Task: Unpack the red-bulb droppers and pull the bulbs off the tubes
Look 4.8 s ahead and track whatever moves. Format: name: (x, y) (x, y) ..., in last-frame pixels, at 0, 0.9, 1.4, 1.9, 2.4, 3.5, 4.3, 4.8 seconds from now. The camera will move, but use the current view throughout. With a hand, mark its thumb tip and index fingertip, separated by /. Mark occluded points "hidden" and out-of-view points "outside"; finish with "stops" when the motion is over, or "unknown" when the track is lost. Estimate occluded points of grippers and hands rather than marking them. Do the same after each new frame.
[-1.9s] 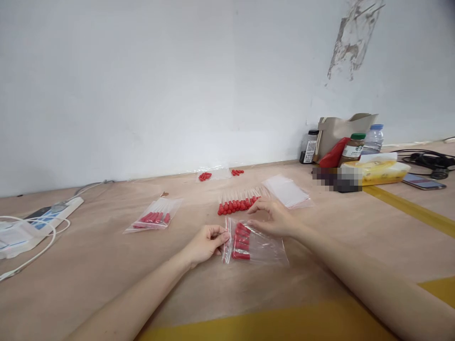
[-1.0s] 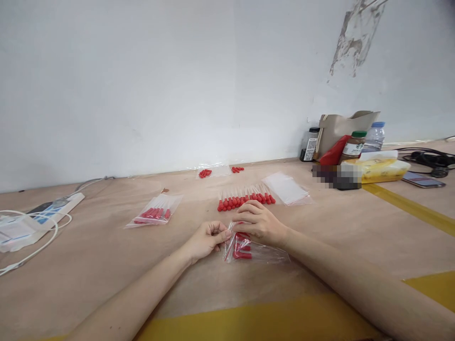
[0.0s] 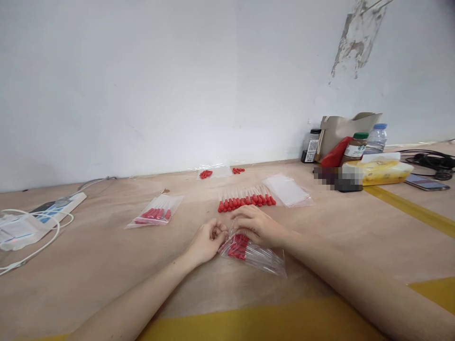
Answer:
clear zip bag: (254, 254) (241, 234) stops
bunch of red-bulb droppers: hidden hidden hidden hidden (223, 230) (200, 196) (212, 203) (213, 204)
right hand: (239, 229)/(234, 231) (252, 243)/(252, 233) stops

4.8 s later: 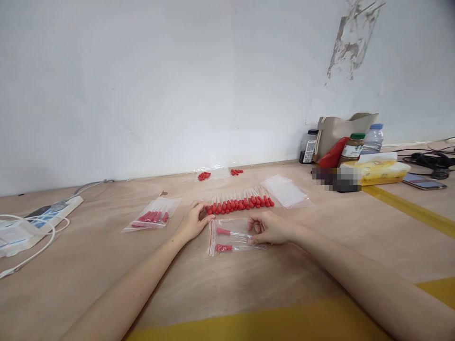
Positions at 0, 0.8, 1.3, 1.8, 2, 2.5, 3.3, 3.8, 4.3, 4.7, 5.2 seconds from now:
bunch of red-bulb droppers: hidden hidden hidden (233, 246) (233, 250) (231, 246) (220, 243) (202, 227) (186, 194) (210, 203) (211, 206)
left hand: (213, 215)/(212, 208) (208, 217)/(207, 204) (208, 231)/(212, 230) (217, 243)/(221, 238) (219, 254)/(227, 246) (223, 256)/(226, 245) (212, 249)/(216, 249) (196, 227)/(201, 220) (183, 198)/(181, 194) (206, 208)/(214, 206) (216, 212)/(217, 206)

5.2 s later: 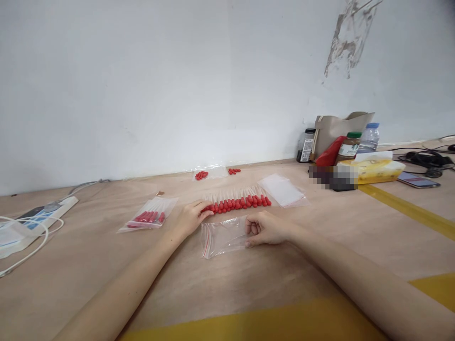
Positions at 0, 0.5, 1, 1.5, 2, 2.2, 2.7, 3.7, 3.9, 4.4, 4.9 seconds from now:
clear zip bag: (227, 236) (230, 240) (232, 245) (233, 247) (270, 178) (282, 188) stops
clear zip bag: (151, 214) (151, 214) (151, 214) (151, 214) (151, 214) (152, 216) (147, 212) (237, 245) (237, 244) (244, 244) (247, 250)
left hand: (213, 212)/(214, 206) (213, 218)/(217, 212) (212, 267)/(223, 237) (212, 270)/(223, 238) (171, 220)/(168, 203) (160, 226)/(156, 210) (141, 206)/(146, 203) (219, 240)/(217, 226) (222, 236)/(223, 230) (227, 237)/(227, 238) (226, 239)/(227, 240)
right hand: (247, 248)/(249, 236) (250, 252)/(250, 237) (248, 246)/(251, 232) (245, 237)/(248, 219) (278, 181)/(286, 178) (291, 189)/(305, 180) (285, 185)/(292, 184) (247, 225)/(245, 223) (234, 237)/(235, 235) (226, 244)/(215, 250) (225, 244)/(223, 248)

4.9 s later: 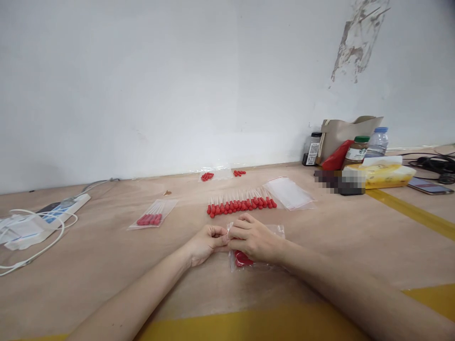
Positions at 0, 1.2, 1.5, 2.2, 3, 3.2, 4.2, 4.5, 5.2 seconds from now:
clear zip bag: (256, 246) (246, 251) (245, 249) (240, 241) stops
bunch of red-bulb droppers: hidden hidden hidden (233, 247) (228, 245) (226, 247) (212, 241) (212, 242) (205, 221)
left hand: (233, 238)/(234, 239) (224, 236)/(227, 237) (225, 241)/(225, 247) (228, 260)/(225, 246) (222, 247)/(221, 248) (220, 256)/(220, 251) (208, 248)/(213, 244) (211, 248)/(214, 239) unknown
right hand: (232, 243)/(230, 247) (259, 258)/(260, 238) (261, 266)/(258, 243) (256, 245)/(252, 235) (254, 248)/(253, 235) (254, 249)/(253, 235) (263, 249)/(259, 233) stops

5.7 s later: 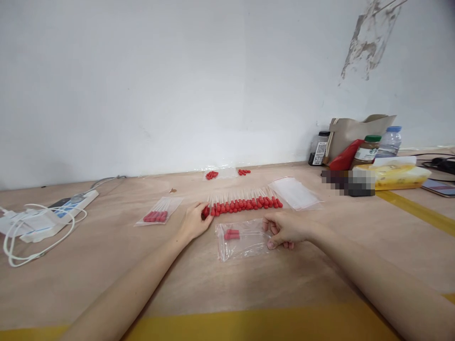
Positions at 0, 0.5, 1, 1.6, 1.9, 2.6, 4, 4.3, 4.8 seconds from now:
pair of red-bulb droppers: (239, 234) (239, 234) (239, 233) (240, 237) (238, 235) (227, 236) (204, 206) stops
left hand: (211, 213)/(211, 205) (211, 219)/(208, 202) (215, 217)/(209, 202) (215, 238)/(218, 237) (226, 242)/(231, 229) (218, 234)/(217, 232) (210, 212)/(213, 208) (210, 207)/(207, 197) (213, 210)/(208, 210)
right hand: (268, 250)/(267, 233) (267, 250)/(267, 233) (268, 250)/(267, 232) (264, 243)/(263, 231) (259, 241)/(257, 237) stops

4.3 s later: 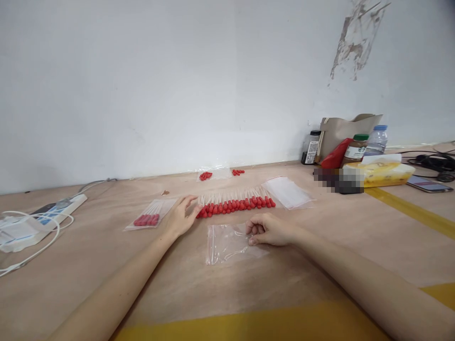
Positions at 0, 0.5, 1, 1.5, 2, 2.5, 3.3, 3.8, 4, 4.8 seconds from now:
clear zip bag: (235, 242) (236, 243) (235, 243) (235, 243) (237, 248) (239, 249) (286, 193) stops
clear zip bag of red-bulb droppers: (150, 215) (150, 215) (150, 215) (150, 215) (150, 215) (150, 215) (147, 229) (215, 268) (240, 254) (242, 241)
left hand: (203, 209)/(200, 199) (205, 212)/(201, 212) (206, 208)/(200, 208) (209, 218)/(203, 201) (222, 253)/(232, 234) (183, 226)/(188, 215) (151, 247)/(156, 228) (193, 317)/(213, 281) (227, 265)/(240, 252) (228, 245)/(224, 244)
right hand: (250, 245)/(249, 236) (250, 245)/(248, 236) (250, 246)/(248, 236) (250, 245)/(248, 236) (251, 251)/(248, 237) (246, 237)/(251, 232) (298, 189)/(308, 183) (255, 213)/(255, 211) (243, 255)/(236, 233) (233, 237)/(229, 230)

